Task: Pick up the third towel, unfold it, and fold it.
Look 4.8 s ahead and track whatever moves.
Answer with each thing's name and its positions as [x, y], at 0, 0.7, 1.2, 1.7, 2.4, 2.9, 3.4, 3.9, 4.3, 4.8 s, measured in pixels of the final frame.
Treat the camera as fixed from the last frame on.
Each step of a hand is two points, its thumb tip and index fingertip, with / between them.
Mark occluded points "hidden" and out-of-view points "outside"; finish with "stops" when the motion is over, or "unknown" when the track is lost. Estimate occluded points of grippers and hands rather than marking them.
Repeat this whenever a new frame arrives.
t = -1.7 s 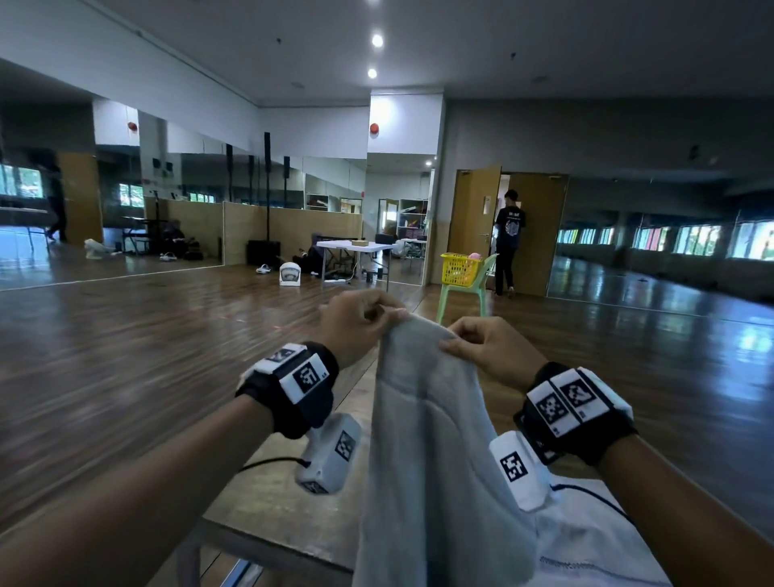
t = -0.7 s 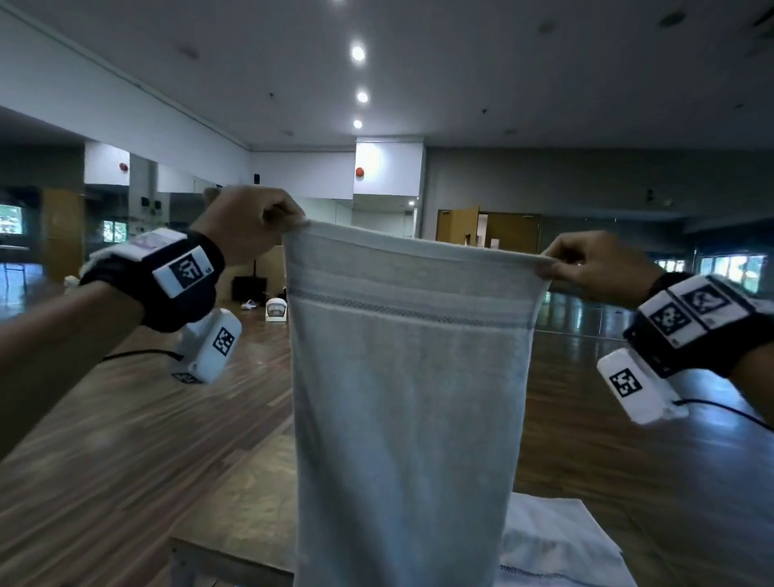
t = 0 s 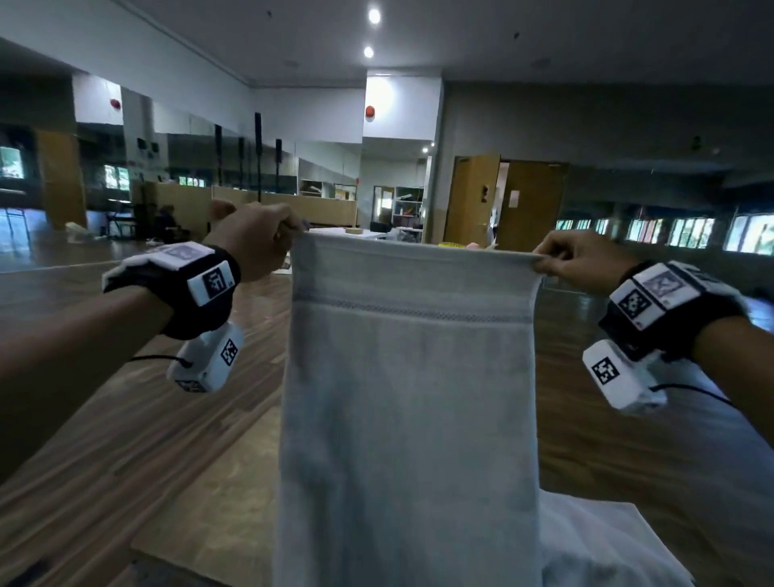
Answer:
white towel with checkered stripe: [409, 454] [390, 513] [390, 536] [393, 540] [391, 543] [389, 539] [399, 520] [406, 564] [405, 532] [393, 530]
left hand: [284, 228]/[298, 227] [304, 477]/[306, 479] outside/[305, 585] [295, 579]/[300, 574] outside outside/[290, 584] [305, 506]/[303, 501] [291, 409]/[291, 403] [280, 451]/[290, 445] [310, 433]/[309, 429]
right hand: [531, 267]/[532, 265] [494, 509]/[486, 510] outside outside outside outside [509, 534]/[500, 523] [546, 439]/[538, 435] [554, 476]/[543, 475] [492, 456]/[487, 451]

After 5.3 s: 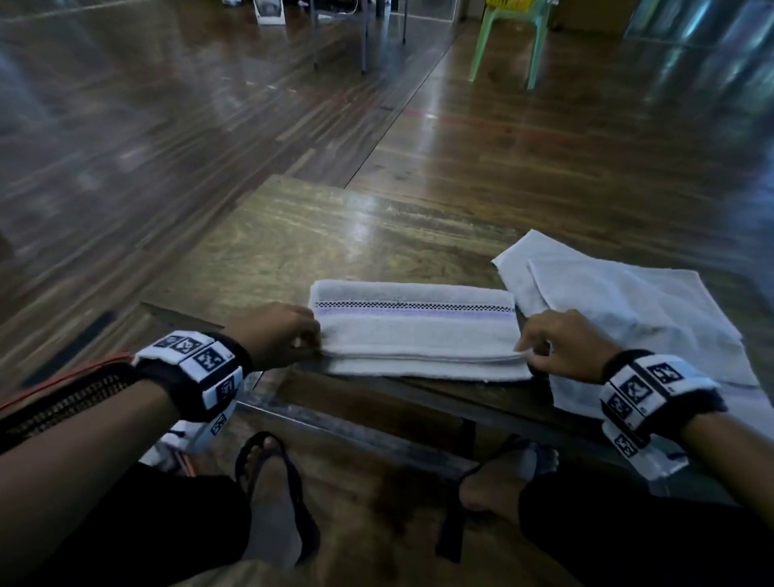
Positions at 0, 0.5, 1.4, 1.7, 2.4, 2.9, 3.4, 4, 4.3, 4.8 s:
white towel with checkered stripe: [417, 327] [418, 309] [413, 312] [416, 310] [421, 358] [418, 360] [416, 349] [414, 347] [411, 348] [390, 322]
left hand: [315, 348]/[317, 343] [313, 281]/[311, 275] [299, 342]/[310, 336] [310, 314]/[315, 306] [327, 303]/[330, 286] [330, 307]/[331, 303] [328, 287]/[328, 282] [409, 344]/[402, 311] [353, 325]/[338, 295] [375, 316]/[356, 290]
right hand: [530, 361]/[522, 357] [547, 296]/[540, 289] [523, 364]/[513, 351] [532, 335]/[527, 326] [515, 317]/[508, 312] [506, 323]/[503, 319] [510, 313]/[509, 311] [424, 352]/[430, 320] [461, 344]/[479, 312] [482, 321]/[480, 309]

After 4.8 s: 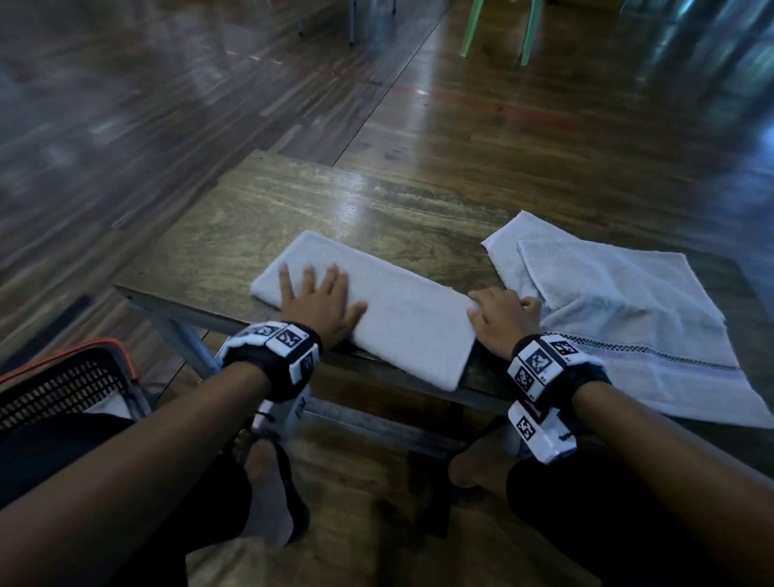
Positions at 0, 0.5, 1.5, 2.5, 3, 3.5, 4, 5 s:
white towel with checkered stripe: [377, 305] [363, 295] [453, 325] [409, 332] [404, 325] [394, 338] [397, 339] [396, 330]
left hand: [362, 299]/[343, 272] [432, 404]/[425, 369] [473, 349]/[456, 344] [350, 307]/[338, 313] [345, 297]/[337, 299] [354, 285]/[359, 276] [367, 289]/[371, 289] [385, 321]/[382, 302]
right hand: [471, 304]/[469, 292] [467, 303]/[465, 294] [555, 278]/[542, 278] [411, 263]/[415, 270] [409, 260]/[412, 258] [427, 294]/[427, 288] [433, 295]/[434, 295] [404, 314]/[412, 288]

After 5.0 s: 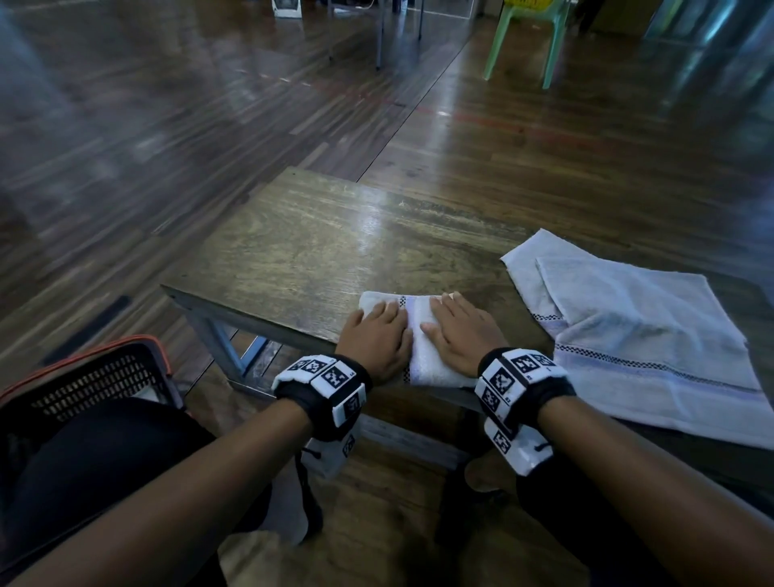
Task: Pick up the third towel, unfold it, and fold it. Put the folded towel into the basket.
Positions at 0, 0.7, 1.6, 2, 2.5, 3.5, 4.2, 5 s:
white towel with checkered stripe: [417, 338] [411, 332] [412, 333] [413, 333] [430, 335] [183, 267] outside [111, 444]
left hand: [408, 328]/[405, 310] [380, 303]/[378, 278] [374, 321]/[353, 332] [372, 319]/[360, 325] [382, 312]/[382, 302] outside outside [62, 466]/[71, 461]
right hand: [426, 322]/[433, 298] [440, 314]/[450, 287] [445, 325]/[464, 348] [445, 324]/[449, 329] [485, 322]/[479, 322] [263, 200]/[258, 214] outside [133, 415]/[132, 418]

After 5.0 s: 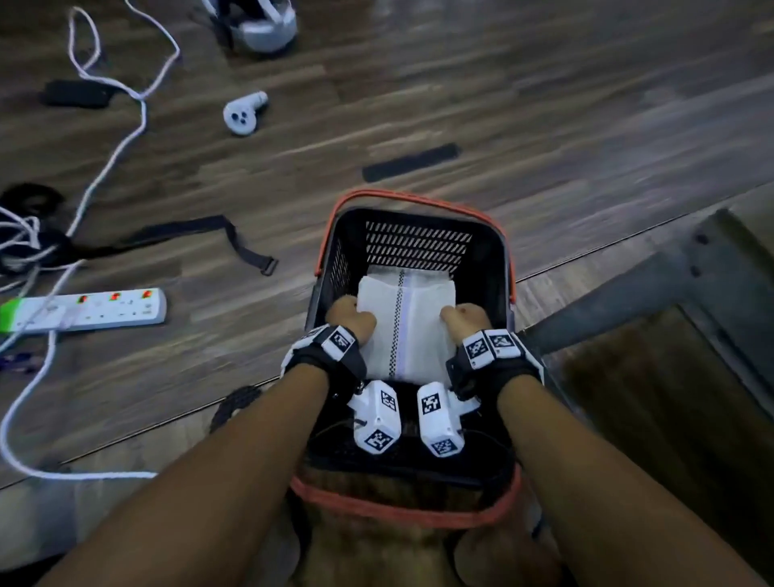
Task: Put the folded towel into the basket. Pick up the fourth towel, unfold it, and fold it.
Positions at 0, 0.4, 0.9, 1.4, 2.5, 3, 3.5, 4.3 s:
white towel with checkered stripe: [405, 322] [411, 294] [407, 299] [406, 298] [405, 315] [405, 315] hidden hidden
left hand: [365, 314]/[367, 310] [375, 280]/[373, 272] [366, 284]/[360, 272] [390, 285]/[381, 260] [437, 214]/[405, 236] unknown
right hand: [447, 315]/[454, 325] [449, 278]/[447, 289] [445, 286]/[441, 288] [422, 291]/[434, 264] [553, 267]/[562, 294] unknown

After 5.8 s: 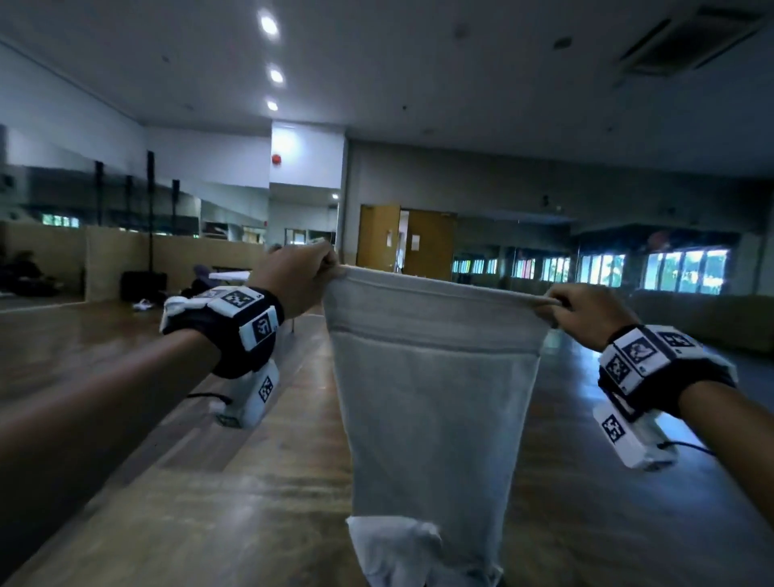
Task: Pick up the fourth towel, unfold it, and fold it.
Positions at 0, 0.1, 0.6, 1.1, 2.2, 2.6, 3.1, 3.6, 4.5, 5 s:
white towel with checkered stripe: [433, 418] [419, 389] [313, 405] [279, 430] [253, 585] outside [276, 565] stops
left hand: [342, 265]/[330, 269] [315, 225]/[301, 229] [164, 134]/[165, 141] [158, 212]/[156, 217] outside outside outside outside outside outside
right hand: [536, 308]/[549, 318] [534, 273]/[536, 282] [477, 186]/[477, 177] [420, 249]/[419, 241] outside/[349, 586] outside [365, 559]/[362, 561] outside outside outside

